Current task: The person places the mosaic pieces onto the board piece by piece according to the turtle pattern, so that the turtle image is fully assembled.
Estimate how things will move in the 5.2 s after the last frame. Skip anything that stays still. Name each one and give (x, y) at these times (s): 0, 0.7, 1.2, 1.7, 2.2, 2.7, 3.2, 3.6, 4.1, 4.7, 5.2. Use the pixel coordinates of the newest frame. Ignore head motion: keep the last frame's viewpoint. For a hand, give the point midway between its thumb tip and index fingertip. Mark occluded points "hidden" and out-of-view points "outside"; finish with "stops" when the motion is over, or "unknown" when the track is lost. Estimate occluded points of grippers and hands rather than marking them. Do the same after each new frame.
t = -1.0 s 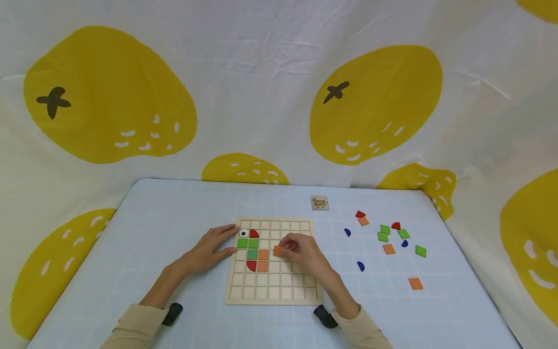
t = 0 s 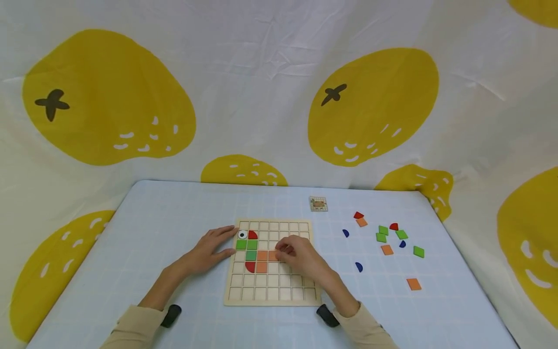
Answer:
green square tile: (381, 238) (381, 238) (381, 238) (381, 238) (381, 238) (381, 237) (375, 238) (367, 238) (351, 237) (325, 240) (306, 245)
right hand: (275, 255) (308, 247) (334, 240) (360, 234) (375, 236) (378, 241) (373, 241) (367, 238) (351, 238) (325, 241) (306, 246)

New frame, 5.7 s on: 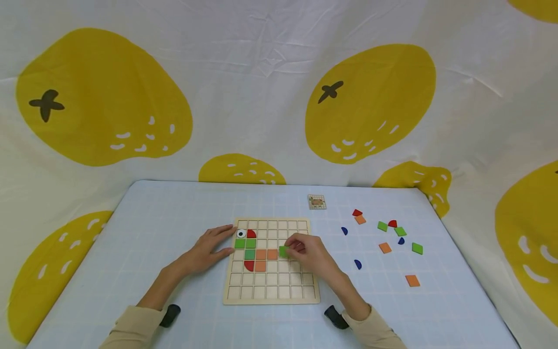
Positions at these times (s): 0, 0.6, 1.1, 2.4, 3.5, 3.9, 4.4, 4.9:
green square tile: (283, 252) (273, 263) stops
right hand: (283, 253) (273, 265) (273, 268) (314, 244) (365, 225) (376, 223) (380, 227) (378, 229)

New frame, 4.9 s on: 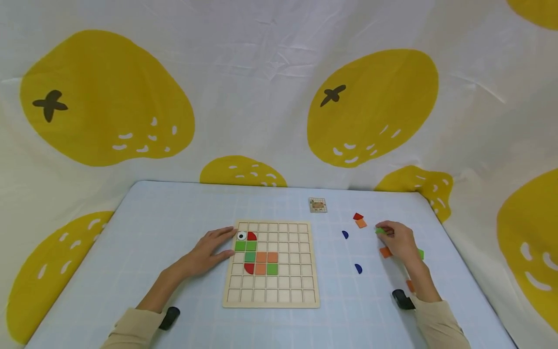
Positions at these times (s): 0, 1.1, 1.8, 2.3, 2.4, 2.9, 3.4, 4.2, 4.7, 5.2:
green square tile: (380, 231) (350, 236) (321, 239) (301, 243) (297, 245) (285, 254) stops
right hand: (379, 233) (351, 236) (322, 240) (300, 244) (296, 246) (284, 256) (282, 257) (296, 253) (323, 247) (353, 245)

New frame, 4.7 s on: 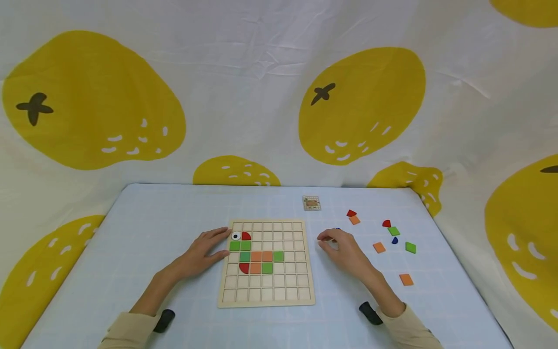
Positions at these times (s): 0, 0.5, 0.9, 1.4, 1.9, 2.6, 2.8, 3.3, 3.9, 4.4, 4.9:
orange square tile: (379, 247) (379, 247) (379, 247) (379, 248) (376, 249) (362, 246) (356, 247) (338, 245) (312, 246) (289, 256) (280, 265)
right hand: (317, 244) (347, 241) (367, 245) (379, 251) (376, 251) (362, 246) (356, 246) (338, 245) (311, 248) (288, 257) (278, 265)

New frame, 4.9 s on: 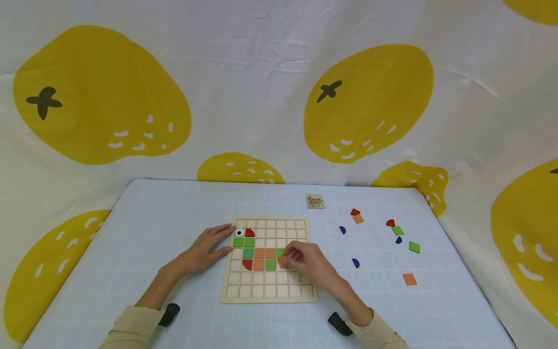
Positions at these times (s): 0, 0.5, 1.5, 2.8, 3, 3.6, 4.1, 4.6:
right hand: (281, 263) (281, 267) (293, 262) (362, 256) (372, 259) (397, 276) (405, 282) (405, 279)

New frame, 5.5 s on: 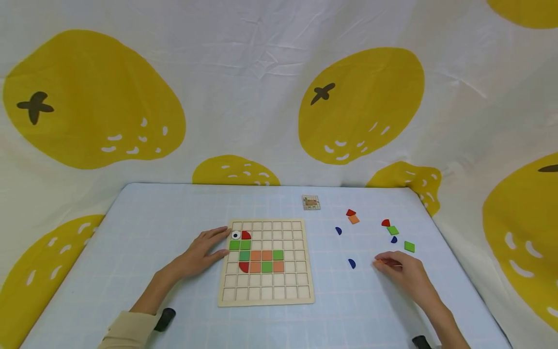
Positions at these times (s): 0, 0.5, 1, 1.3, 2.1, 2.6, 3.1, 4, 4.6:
orange square tile: (378, 263) (357, 253) (337, 249) (326, 247) (295, 249) (289, 253) stops
right hand: (377, 265) (356, 254) (337, 250) (325, 249) (294, 253) (289, 254) (289, 256) (323, 246) (356, 240)

